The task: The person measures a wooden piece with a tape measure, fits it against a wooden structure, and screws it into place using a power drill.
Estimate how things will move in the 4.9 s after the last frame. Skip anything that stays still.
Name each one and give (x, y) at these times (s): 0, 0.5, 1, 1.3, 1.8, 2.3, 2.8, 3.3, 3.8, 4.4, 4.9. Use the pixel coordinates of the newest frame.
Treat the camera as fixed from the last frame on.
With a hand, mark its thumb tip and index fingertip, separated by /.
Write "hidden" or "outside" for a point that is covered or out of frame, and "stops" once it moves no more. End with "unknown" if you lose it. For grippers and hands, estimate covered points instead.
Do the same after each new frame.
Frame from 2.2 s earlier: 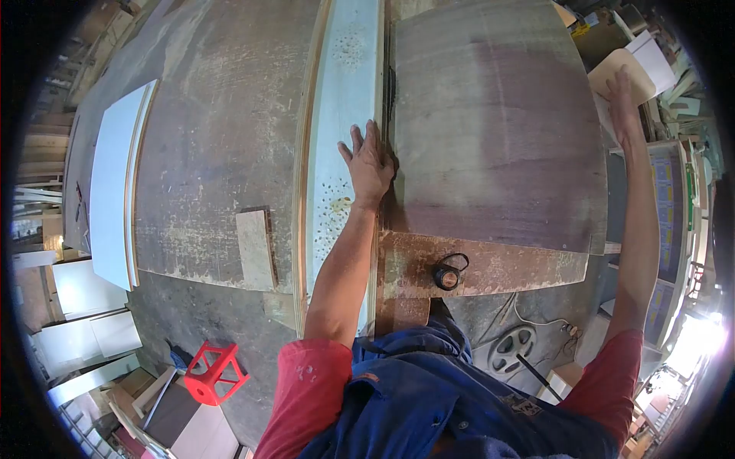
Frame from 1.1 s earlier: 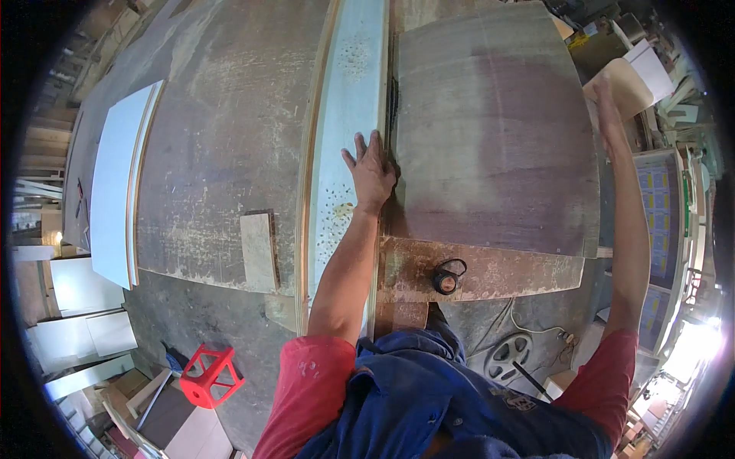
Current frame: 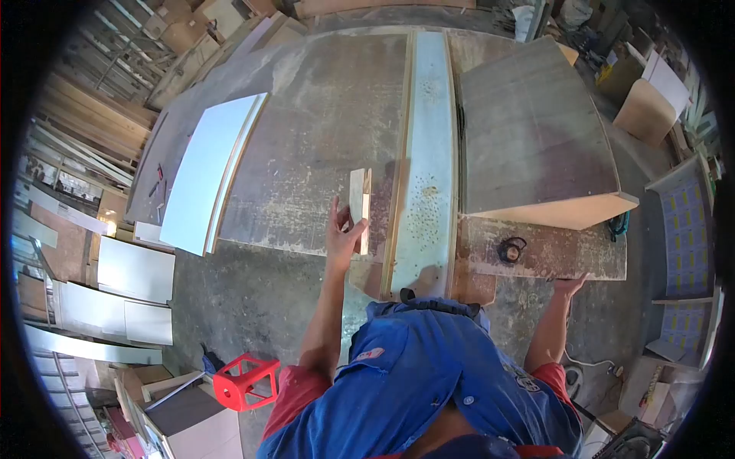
small plywood block with white face: (359, 209) (376, 196) (381, 193) (387, 196) (443, 222) (481, 186) (473, 178) (472, 158) (472, 151) (471, 149) (472, 157)
left hand: (363, 217)/(336, 196) (377, 203)/(362, 180) (379, 192)/(372, 183) (385, 195)/(381, 186) (425, 202)/(444, 207) (454, 182)/(452, 185) (456, 203)/(457, 176) (465, 197)/(463, 166) (463, 188)/(462, 158) stops
right hand: (588, 269)/(577, 259) (585, 264)/(577, 257) (592, 266)/(583, 257) (597, 271)/(586, 257) (482, 253)/(501, 224) (485, 202)/(496, 181) (475, 209)/(476, 190) (476, 185)/(474, 168) (475, 181)/(472, 160) (474, 177)/(473, 162) (496, 147)/(500, 127)

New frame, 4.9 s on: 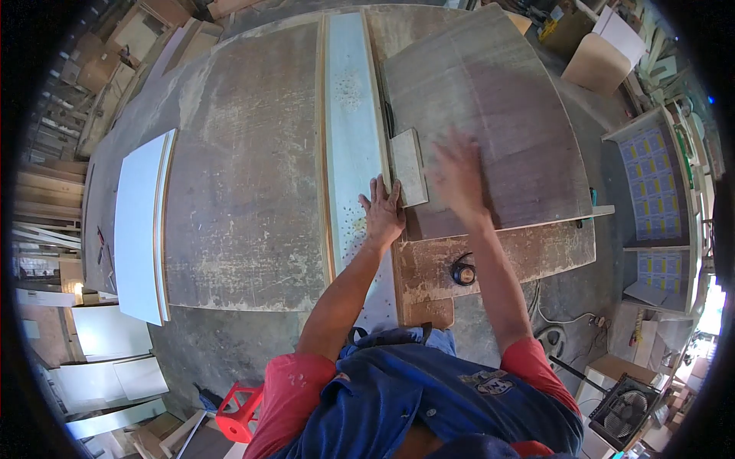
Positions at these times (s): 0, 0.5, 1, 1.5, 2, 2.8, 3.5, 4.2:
small plywood block with white face: (408, 168) (408, 167) (406, 161) (406, 158) (406, 157) (406, 162) (411, 183) (436, 276)
left hand: (402, 209)/(396, 176) (398, 209)/(390, 171) (401, 214)/(388, 171) (405, 215)/(395, 175) (404, 215)/(393, 173) (403, 227)/(387, 190) (401, 226)/(387, 188) (442, 306)/(433, 250)
right hand: (436, 163)/(438, 138) (564, 142)/(580, 137) (416, 199)/(413, 179) (411, 195)/(410, 179) (408, 193)/(410, 175) (405, 135)/(414, 118) (412, 151)/(416, 135) (463, 232)/(451, 215)

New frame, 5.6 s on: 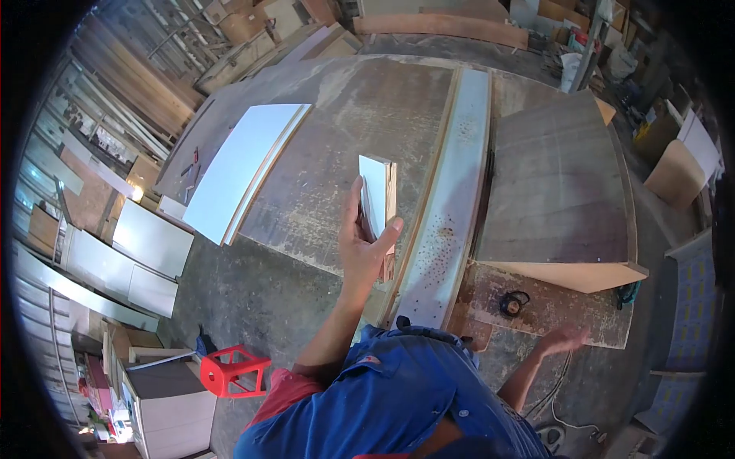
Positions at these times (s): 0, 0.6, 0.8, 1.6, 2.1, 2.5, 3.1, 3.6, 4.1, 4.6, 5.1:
small plywood block with white face: (378, 207) (389, 255) (426, 284) (430, 305) (433, 309) stops
black tape measure with yellow blade: (511, 305) (500, 309) (476, 313) (507, 325) (498, 324) (497, 322) stops
left hand: (398, 217)/(363, 176) (401, 245)/(402, 218) (434, 274)/(437, 251) (443, 300)/(446, 263) (454, 294)/(458, 265) (451, 292)/(458, 268) (454, 291)/(466, 271) stops
right hand: (569, 316)/(582, 318) (503, 299)/(509, 291) (470, 309)/(482, 293) (507, 320)/(505, 309) (497, 319)/(499, 306) stops

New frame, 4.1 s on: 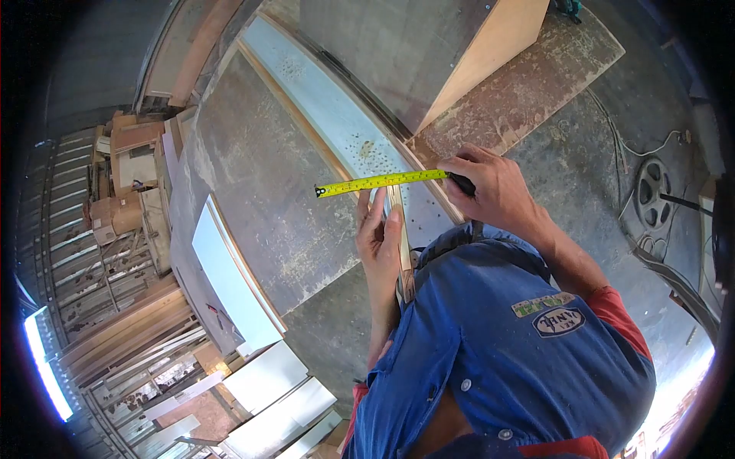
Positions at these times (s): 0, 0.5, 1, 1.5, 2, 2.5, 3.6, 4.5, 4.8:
small plywood block with white face: (400, 238) (400, 238) (399, 238) (340, 234) (336, 241) (336, 241) (336, 241) hidden hidden
black tape measure with yellow blade: (461, 182) (461, 183) (461, 182) (465, 160) (466, 143) (458, 138) hidden hidden hidden
teal cordless drill: (568, 8) (568, 8) (568, 8) (568, 8) (568, 8) (568, 8) (526, 5) outside outside
left hand: (394, 208)/(383, 183) (394, 208)/(385, 183) (394, 209)/(384, 183) (335, 215)/(315, 207) (363, 154)/(331, 148) (387, 114)/(352, 103) outside outside outside
right hand: (455, 181)/(446, 166) (455, 181)/(447, 166) (454, 182)/(446, 165) (457, 161)/(450, 133) (462, 149)/(457, 122) (462, 148)/(451, 116) (538, 7)/outside outside outside

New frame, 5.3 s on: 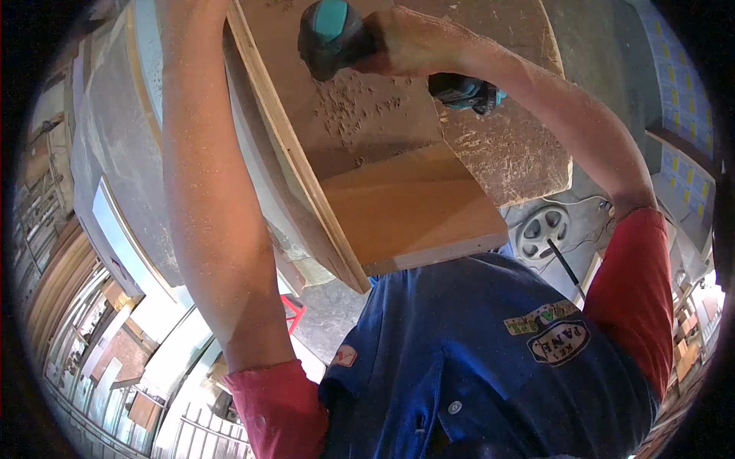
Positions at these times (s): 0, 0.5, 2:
teal cordless drill: (373, 52) (290, 71) (279, 90)
right hand: (370, 58)/(375, 48) (340, 71)/(341, 59) (330, 82)/(332, 68)

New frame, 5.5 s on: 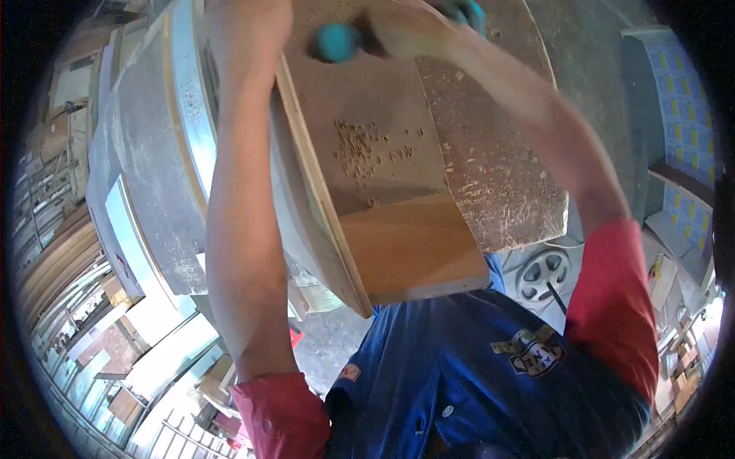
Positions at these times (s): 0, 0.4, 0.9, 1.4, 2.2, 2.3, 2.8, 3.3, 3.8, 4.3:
small plywood block with white face: (202, 263) (202, 263) (202, 263) (202, 263) (212, 271) (212, 263) (206, 274) (214, 290) stops
teal cordless drill: (367, 37) (510, 139) (506, 150) (531, 203) stops
left hand: outside outside outside (231, 248)/(211, 239) (227, 271)/(207, 272) (226, 270)/(207, 265) (222, 284)/(202, 275) (227, 304)/(213, 278) (213, 307)/(218, 285) (228, 301)/(230, 280)
right hand: (357, 40)/(364, 30) (506, 142)/(516, 115) (510, 170)/(523, 140) (540, 235)/(559, 228) (478, 238)/(481, 214) (476, 243)/(482, 218) (481, 240)/(489, 225) (237, 317)/(234, 298) (234, 305)/(236, 282) (228, 300)/(234, 277)

